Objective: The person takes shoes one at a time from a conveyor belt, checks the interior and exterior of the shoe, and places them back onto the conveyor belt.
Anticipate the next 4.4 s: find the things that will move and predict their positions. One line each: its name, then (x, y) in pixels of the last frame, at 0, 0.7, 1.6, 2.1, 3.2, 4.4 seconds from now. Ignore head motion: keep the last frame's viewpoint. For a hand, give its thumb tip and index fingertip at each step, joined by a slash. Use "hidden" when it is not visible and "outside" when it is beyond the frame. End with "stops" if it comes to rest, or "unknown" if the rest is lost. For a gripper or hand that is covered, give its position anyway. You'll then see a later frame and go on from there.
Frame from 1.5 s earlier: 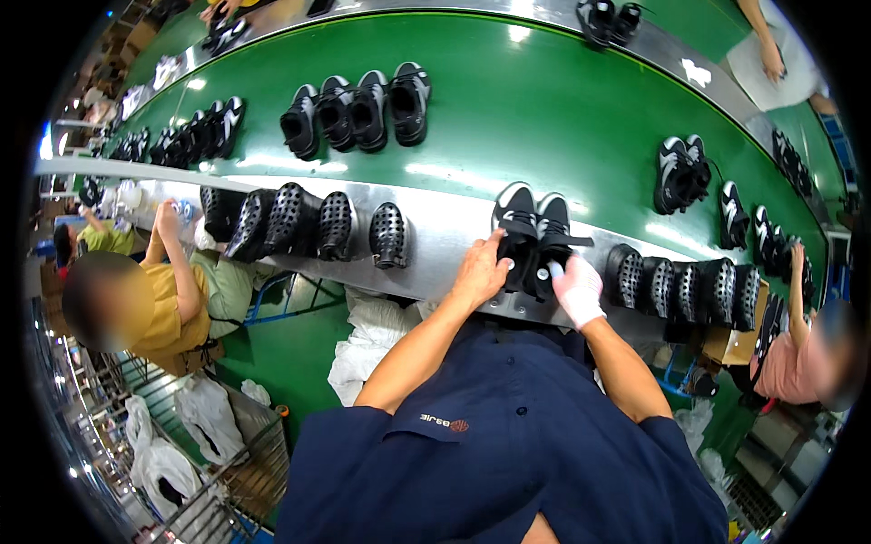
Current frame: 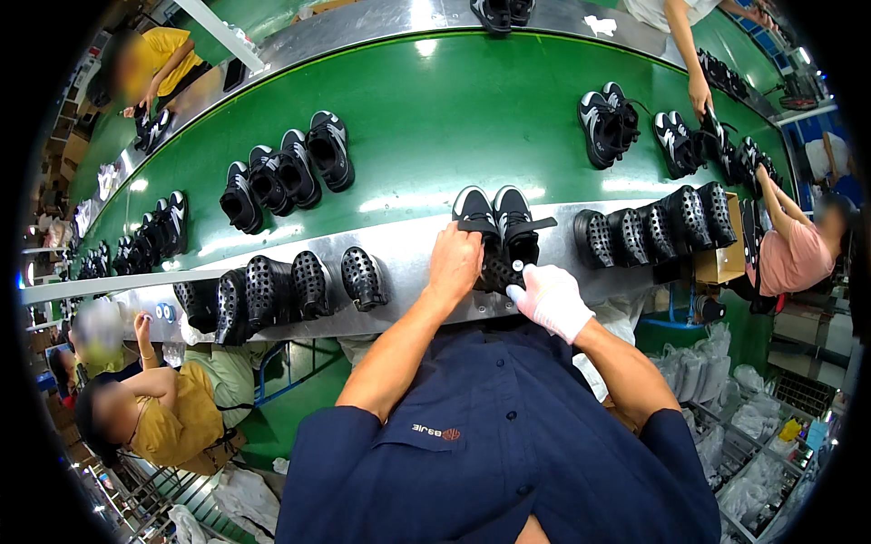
black and grey strap sneaker: (475, 224) (461, 232) (463, 235) (462, 230) (456, 283) (451, 315)
left hand: (483, 249)/(477, 241) (460, 252)/(445, 239) (465, 265)/(459, 216) (468, 259)/(471, 243) (428, 313)/(424, 265) (419, 323)/(422, 261)
right hand: (514, 290)/(530, 290) (481, 271)/(483, 258) (476, 263)/(492, 254) (475, 265)/(491, 253) (486, 312)/(470, 286) (448, 292)/(453, 279)

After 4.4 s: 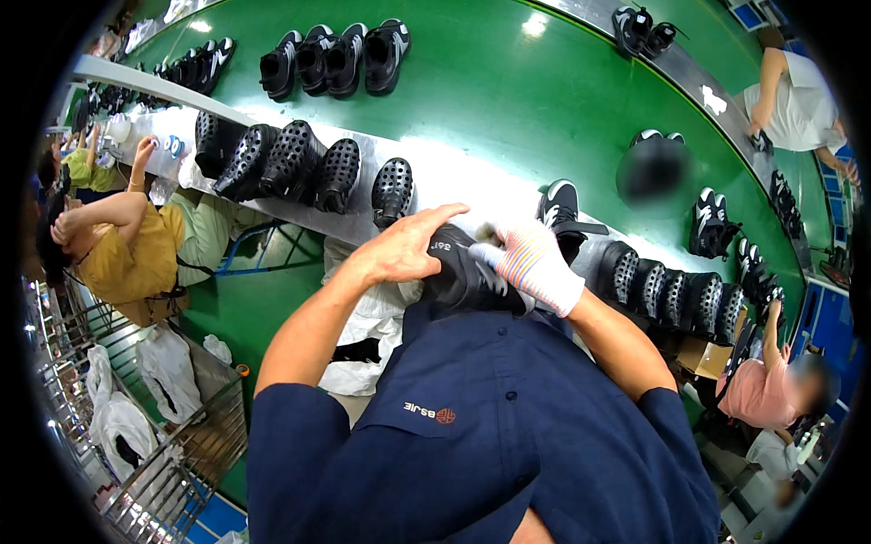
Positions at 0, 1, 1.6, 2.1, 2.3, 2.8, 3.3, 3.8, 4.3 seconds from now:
black and grey strap sneaker: (467, 269) (463, 188) (465, 199) stops
black and grey strap sneaker: (561, 218) (561, 218) (562, 232) (569, 227) (565, 226) (560, 225) (561, 236) (553, 233) (570, 240)
left hand: (432, 261)/(464, 204) (462, 220)/(464, 217) (532, 246)/(524, 230) (551, 264)/(541, 257) (552, 247)/(530, 249) (539, 248)/(524, 247) (532, 247)/(524, 257) (523, 246)/(516, 258) (537, 264)/(528, 257)
right hand: (476, 246)/(485, 237) (473, 232)/(475, 237) (561, 252)/(556, 233) (542, 261)/(558, 259) (530, 256)/(535, 262) (551, 258)/(543, 264) (555, 218)/(554, 229) (544, 247)/(543, 255) (553, 260)/(557, 260)

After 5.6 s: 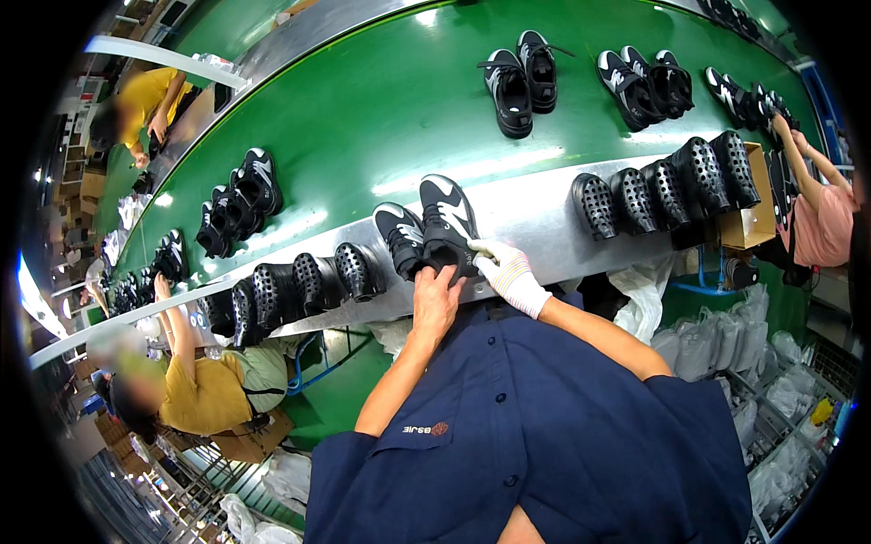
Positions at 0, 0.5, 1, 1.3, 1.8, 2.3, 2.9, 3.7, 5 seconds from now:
black and grey strap sneaker: (401, 239) (408, 228) (313, 177) (305, 186) (297, 192) (294, 196) (277, 208) stops
black and grey strap sneaker: (448, 226) (453, 217) (346, 157) (339, 174) (332, 180) (327, 187) (302, 191) stops
black and grey strap sneaker: (509, 94) (509, 94) (499, 78) (493, 82) (534, 83) (546, 96) (474, 178) (449, 212) (449, 212)
black and grey strap sneaker: (539, 72) (539, 72) (531, 49) (526, 54) (568, 65) (575, 76) (514, 162) (499, 187) (499, 188)
left hand: (460, 281)/(453, 266) (464, 273)/(457, 260) (355, 203)/(346, 192) (337, 217)/(328, 207) (335, 223)/(325, 213) (337, 223)/(325, 216) (475, 211)/(452, 165) (506, 231)/(506, 226) (553, 229)/(536, 205)
right hand: (479, 259)/(471, 241) (480, 240)/(478, 236) (516, 139)/(518, 103) (512, 142)/(519, 123) (549, 134)/(557, 121) (570, 146)/(574, 133) (504, 242)/(506, 227) (636, 234)/(653, 228) (547, 274)/(570, 278)

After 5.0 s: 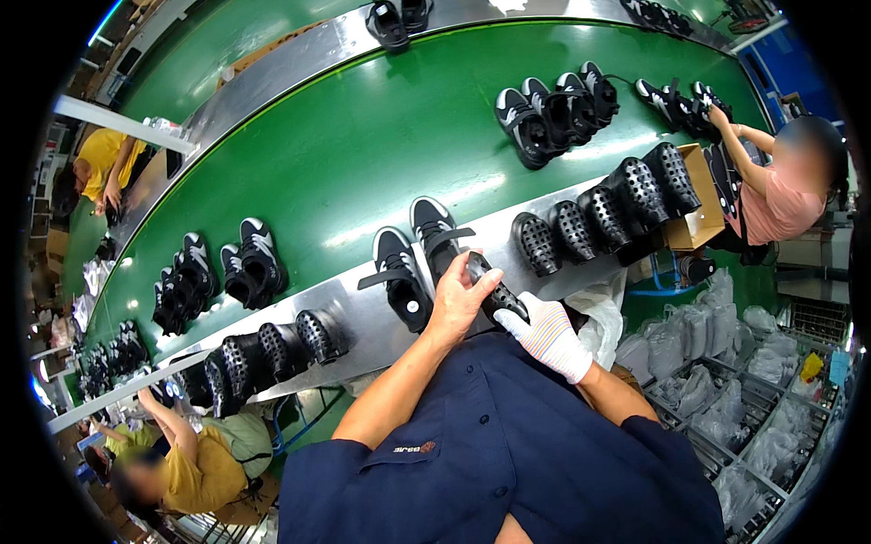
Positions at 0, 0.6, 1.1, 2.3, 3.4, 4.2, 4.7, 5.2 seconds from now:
black and grey strap sneaker: (441, 242) (447, 265) (455, 255) (454, 249) (447, 255) stops
black perforated shoe insert: (495, 295) (482, 293) (482, 262) hidden hidden hidden hidden hidden
left hand: (496, 274)/(478, 253) (441, 257)/(435, 253) (472, 261)/(461, 259) (420, 303)/(406, 296) (415, 298)/(418, 295) (413, 277)/(411, 269) (415, 291)/(404, 268) (412, 297)/(414, 281)
right hand: (497, 317)/(520, 316) (485, 306)/(513, 301) (477, 280)/(486, 275) (468, 265)/(481, 254) (435, 357)/(461, 335) (426, 302)/(430, 297) (432, 289)/(440, 262) (430, 294)/(441, 281)

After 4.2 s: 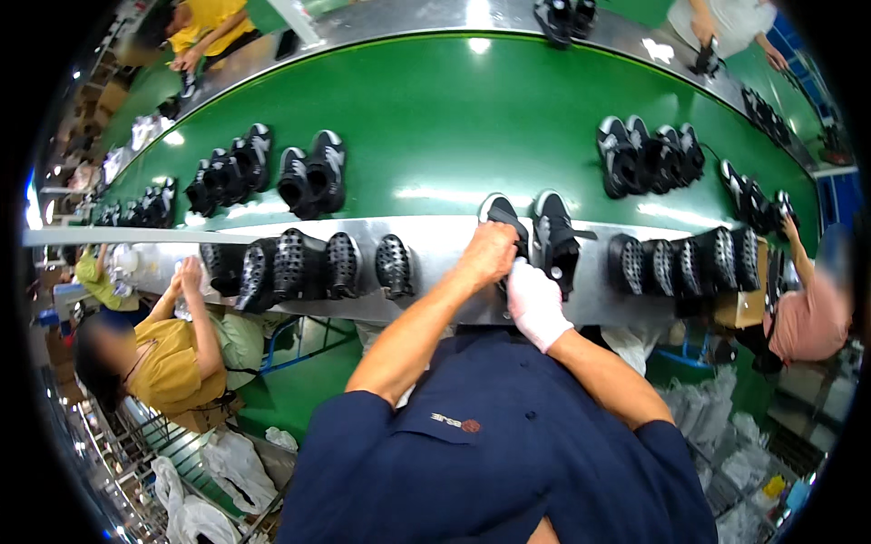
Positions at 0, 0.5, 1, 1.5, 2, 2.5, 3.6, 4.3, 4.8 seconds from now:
black and grey strap sneaker: (502, 231) (504, 231) (508, 225) (484, 228) (368, 144) (337, 157) stops
black and grey strap sneaker: (555, 242) (555, 242) (555, 242) (521, 238) (410, 140) (371, 146) stops
black and grey strap sneaker: (615, 156) (615, 156) (615, 156) (615, 156) (611, 149) (513, 234) (504, 238) stops
black and grey strap sneaker: (642, 154) (642, 154) (642, 154) (642, 154) (643, 146) (556, 231) stops
left hand: (511, 248)/(510, 240) (509, 261)/(510, 236) (507, 265)/(517, 251) (516, 294)/(508, 274) (394, 197)/(388, 170) (506, 265)/(497, 223) (583, 306)/(571, 293) (558, 243)/(557, 234) (543, 244)/(540, 205)
right hand: (515, 276)/(519, 273) (522, 267)/(538, 245) (520, 271)/(532, 263) (547, 253)/(555, 242) (602, 191)/(612, 185) (525, 304)/(532, 284) (581, 336)/(590, 340) (559, 266)/(565, 258) (556, 254)/(568, 244)

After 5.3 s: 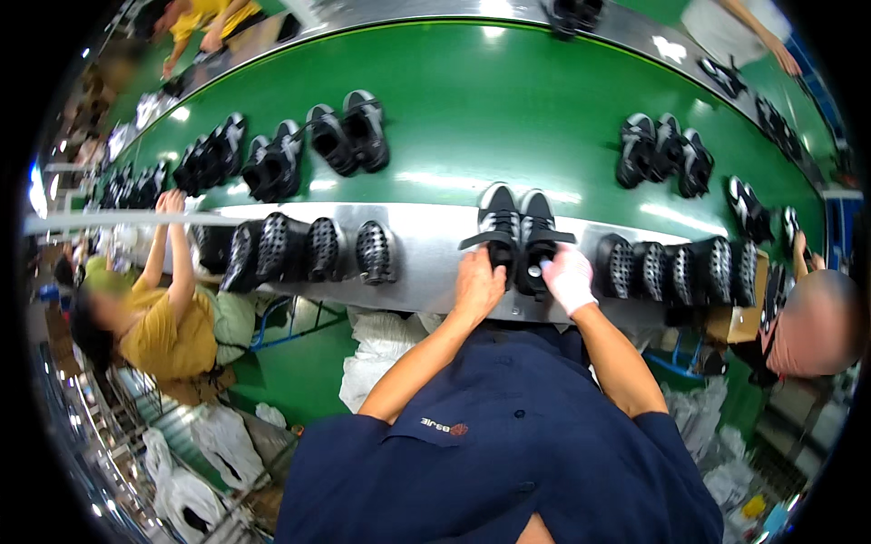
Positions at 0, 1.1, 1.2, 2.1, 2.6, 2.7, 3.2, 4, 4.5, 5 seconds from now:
black and grey strap sneaker: (498, 231) (501, 227) (501, 227) (485, 223) (480, 233) (482, 232) (486, 226) (483, 230) (475, 234) (480, 242)
left hand: (502, 270)/(485, 251) (500, 258)/(503, 250) (499, 253)/(499, 252) (506, 243)/(509, 233) (487, 262)/(488, 219) (486, 266)/(479, 213) (484, 252)/(493, 222) (477, 262)/(480, 256) (478, 266)/(465, 275) (468, 277)/(443, 270)
right hand: (543, 260)/(555, 254) (495, 310)/(498, 292) (495, 320)/(522, 299) (501, 271)/(514, 264) (505, 267)/(517, 256) (502, 267)/(517, 253) (498, 261)/(514, 256) (486, 265)/(505, 263) (475, 268)/(495, 269) (474, 272)/(483, 265)

